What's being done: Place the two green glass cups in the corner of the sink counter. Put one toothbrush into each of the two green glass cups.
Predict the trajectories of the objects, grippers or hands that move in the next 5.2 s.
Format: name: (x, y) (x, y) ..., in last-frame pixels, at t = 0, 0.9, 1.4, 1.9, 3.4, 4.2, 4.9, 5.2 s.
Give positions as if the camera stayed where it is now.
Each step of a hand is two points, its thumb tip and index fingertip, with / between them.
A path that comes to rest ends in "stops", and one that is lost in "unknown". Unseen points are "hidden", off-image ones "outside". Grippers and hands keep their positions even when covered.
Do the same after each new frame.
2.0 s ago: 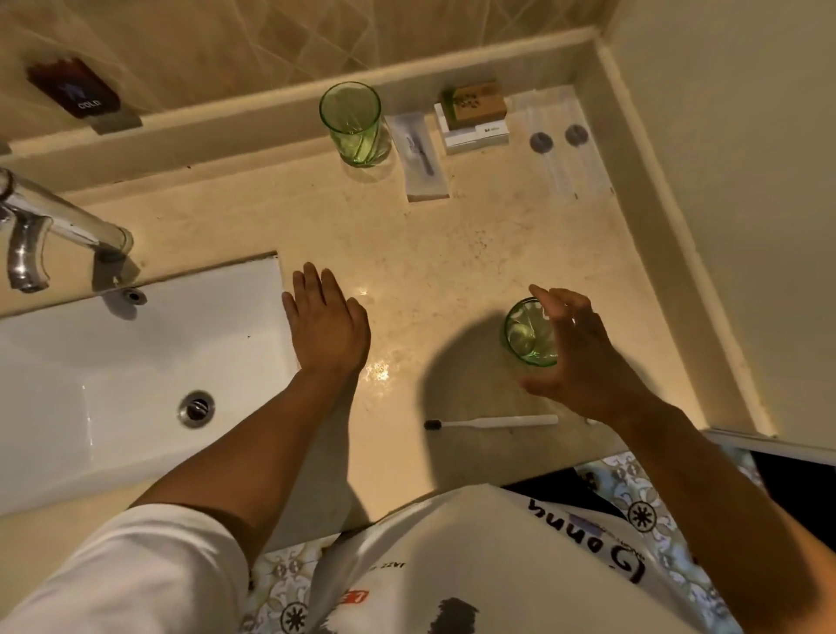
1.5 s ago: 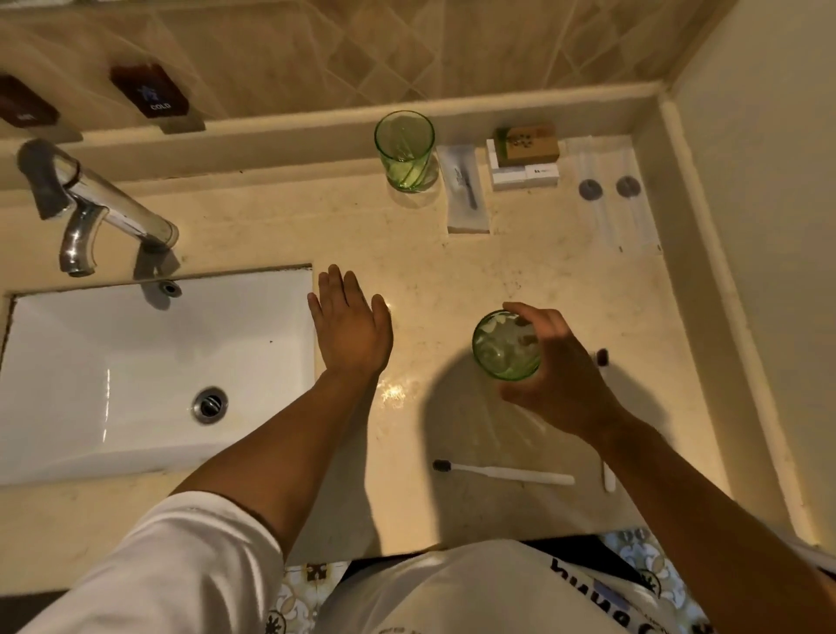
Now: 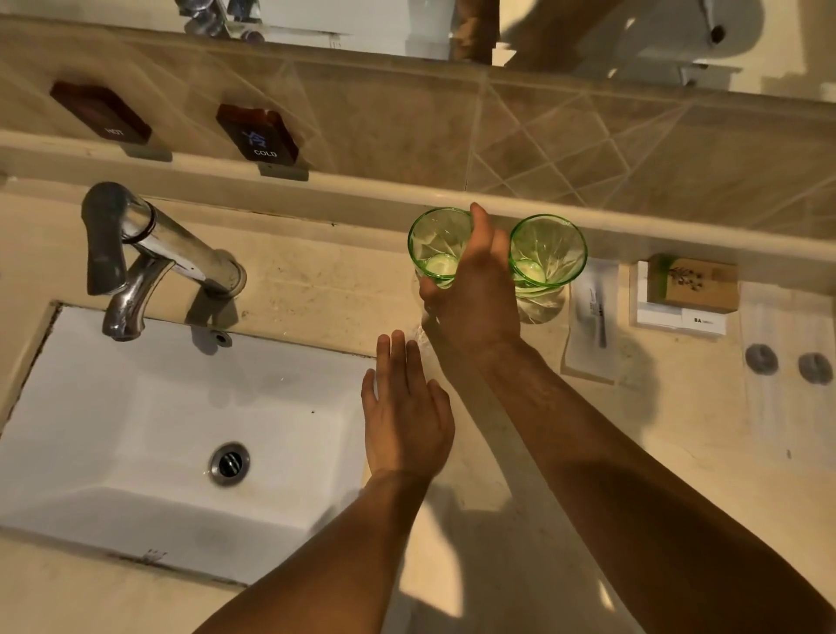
white toothbrush with black bristles: outside outside outside outside (670, 203) (597, 216) (589, 219) (591, 223)
left hand: (431, 376)/(405, 341) (427, 377)/(407, 342) (428, 385)/(405, 347) (439, 393)/(426, 349) stops
right hand: (427, 282)/(477, 206) (442, 330)/(481, 245) (580, 491)/(595, 451) outside (643, 211)/(643, 216) (590, 220)/(586, 223) stops

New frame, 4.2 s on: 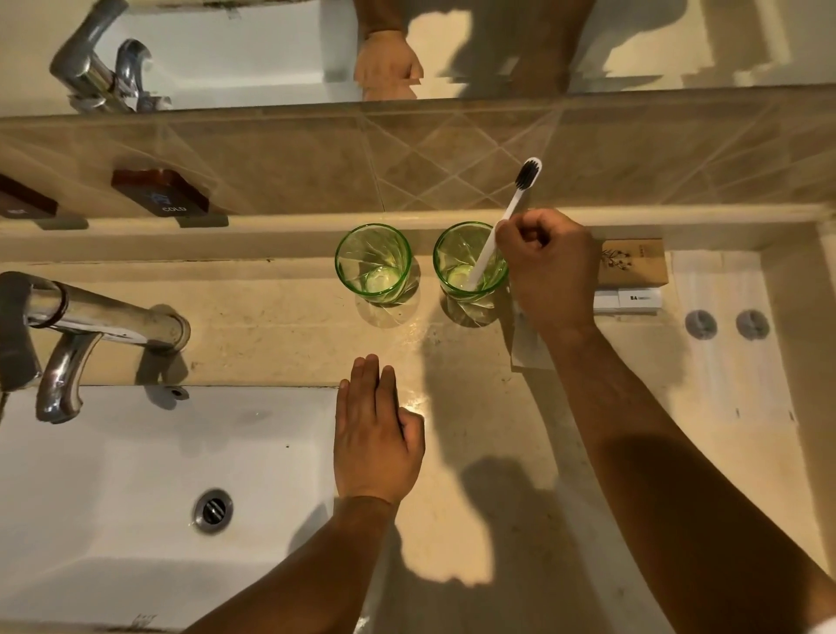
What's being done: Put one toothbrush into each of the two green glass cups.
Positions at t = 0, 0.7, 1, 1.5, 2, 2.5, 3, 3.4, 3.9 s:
white toothbrush with black bristles: (503, 225) (501, 225) (507, 226) (514, 232) (480, 227) stops
white toothbrush with black bristles: outside outside outside outside outside outside outside (510, 531) (420, 226)
right hand: (505, 224)/(503, 227) (501, 225)/(502, 228) (506, 223)/(508, 230) (509, 226)/(508, 235) (550, 385)/(548, 379) outside outside (489, 496)/(504, 502) (415, 211)/(421, 235)

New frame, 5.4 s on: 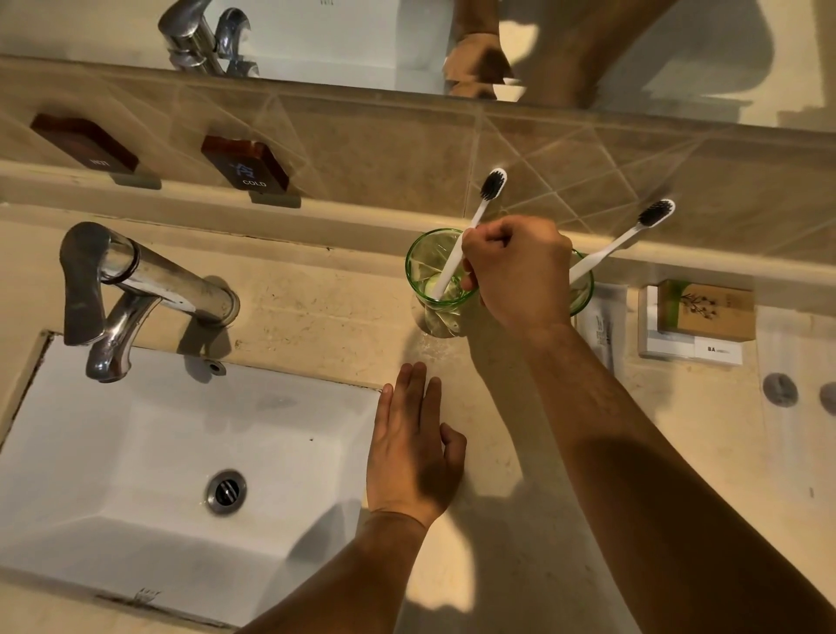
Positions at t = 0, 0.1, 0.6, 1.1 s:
white toothbrush with black bristles: (469, 235) (473, 236) (486, 243) (487, 245)
right hand: (480, 233)/(468, 250) (483, 234)/(471, 248) (492, 234)/(489, 248) (509, 248)/(498, 257)

